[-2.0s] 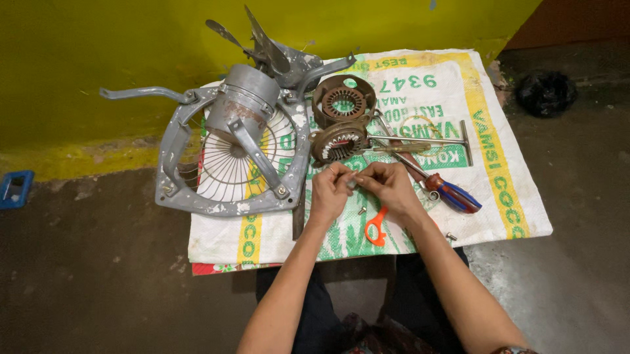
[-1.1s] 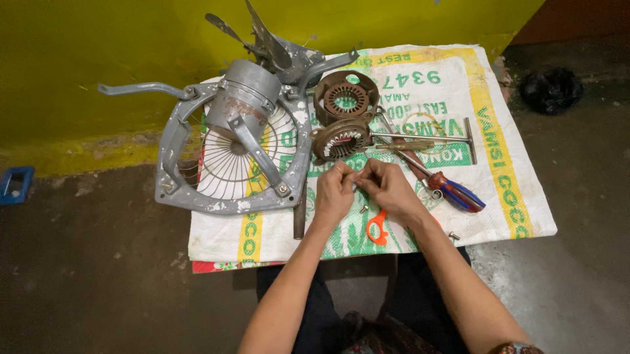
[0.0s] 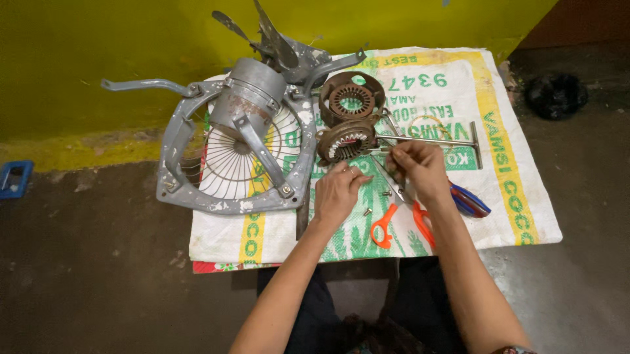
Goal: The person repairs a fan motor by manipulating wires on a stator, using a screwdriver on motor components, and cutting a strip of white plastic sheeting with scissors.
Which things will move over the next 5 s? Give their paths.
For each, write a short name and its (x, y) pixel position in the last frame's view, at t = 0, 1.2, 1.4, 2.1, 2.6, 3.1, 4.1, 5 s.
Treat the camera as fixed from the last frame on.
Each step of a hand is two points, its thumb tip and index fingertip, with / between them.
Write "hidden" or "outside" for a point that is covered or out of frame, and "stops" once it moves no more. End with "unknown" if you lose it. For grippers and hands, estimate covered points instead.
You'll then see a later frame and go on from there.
olive-handled screwdriver: hidden (387, 173) (404, 162) (397, 144) (394, 146) stops
left hand: (366, 176)/(361, 180) (358, 199)/(356, 177) (347, 199)/(353, 175) (356, 193)/(360, 170) (362, 195)/(358, 176) stops
right hand: (393, 149)/(389, 151) (392, 154)/(383, 139) (388, 158)/(382, 151) (374, 164)/(374, 161) (371, 165)/(371, 160) (369, 167)/(370, 162) stops

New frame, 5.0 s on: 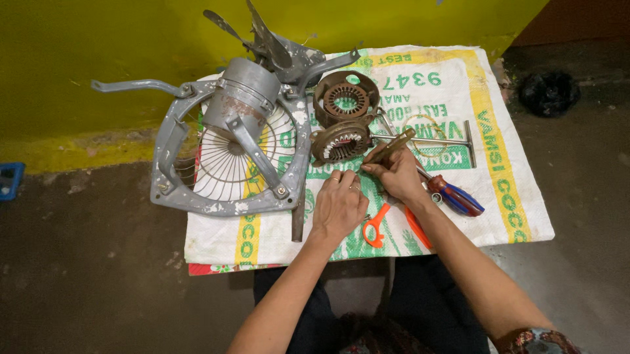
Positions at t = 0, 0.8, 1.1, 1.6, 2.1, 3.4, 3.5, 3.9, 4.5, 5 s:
olive-handled screwdriver: (391, 148) (390, 146) (390, 162) (389, 183) (390, 184) (386, 189) (385, 189) (385, 189) (386, 189) (383, 193)
left hand: (361, 194)/(356, 183) (355, 189)/(357, 177) (351, 181)/(350, 154) (351, 180)/(352, 162) (351, 180)/(354, 159) (348, 180)/(355, 170) (349, 180)/(355, 171) (343, 180)/(351, 173) (346, 179)/(351, 168) (344, 180)/(355, 172)
right hand: (364, 168)/(367, 162) (365, 163)/(366, 159) (365, 175)/(368, 165) (367, 180)/(370, 176) (364, 178)/(367, 176) (363, 182)/(364, 179) (363, 182)/(363, 178) (361, 183)/(362, 179) (362, 181)/(363, 178) (361, 186)/(361, 181)

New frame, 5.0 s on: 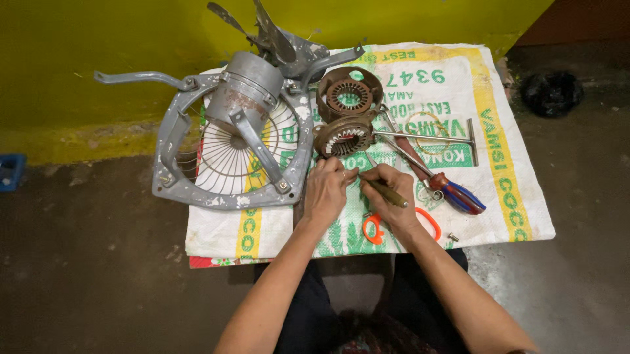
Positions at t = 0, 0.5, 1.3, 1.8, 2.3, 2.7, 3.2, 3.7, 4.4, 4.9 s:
olive-handled screwdriver: (386, 192) (383, 195) (382, 198) (391, 188) (387, 187) (384, 187) (383, 189) (385, 190) (385, 192) (406, 144)
right hand: (364, 184)/(364, 179) (363, 184)/(366, 180) (363, 188)/(367, 184) (366, 180)/(368, 176) (362, 177)/(365, 174) (361, 179)/(362, 174) (361, 181)/(364, 176) (362, 182)/(365, 178) (364, 185)/(367, 181) (386, 160)/(390, 149)

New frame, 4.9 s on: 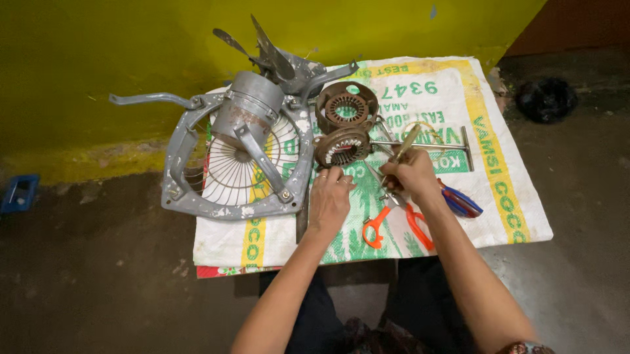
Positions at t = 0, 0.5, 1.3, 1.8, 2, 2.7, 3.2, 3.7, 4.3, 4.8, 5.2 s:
right hand: (384, 166)/(388, 155) (359, 184)/(357, 185) (354, 188)/(355, 186) (358, 183)/(356, 180) (359, 183)/(355, 179) (355, 194)/(355, 179) (354, 192)/(355, 180) (354, 190)/(358, 181) (360, 185)/(360, 181) (356, 189)/(353, 185) (356, 189)/(353, 183)

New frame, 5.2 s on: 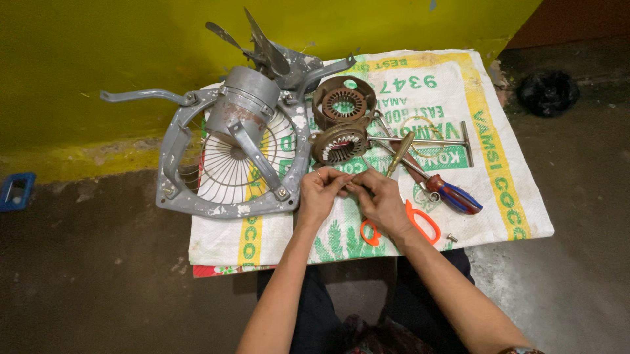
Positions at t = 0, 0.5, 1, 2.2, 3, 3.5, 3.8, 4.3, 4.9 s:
small white plastic strip: (348, 183) (350, 180) (352, 180) (351, 184) (350, 179) (351, 162) (347, 164) (346, 165) hidden
left hand: (348, 177)/(350, 178) (348, 177)/(348, 172) (350, 177)/(351, 178) (350, 179)/(350, 179) (349, 176)/(349, 181) (323, 166)/(334, 172) (324, 169)/(319, 158) (333, 137)/(319, 128) (332, 141)/(329, 136)
right hand: (355, 188)/(352, 182) (354, 187)/(355, 181) (354, 188)/(355, 185) (350, 189)/(352, 183) (352, 185)/(353, 187) (354, 169)/(356, 166) stops

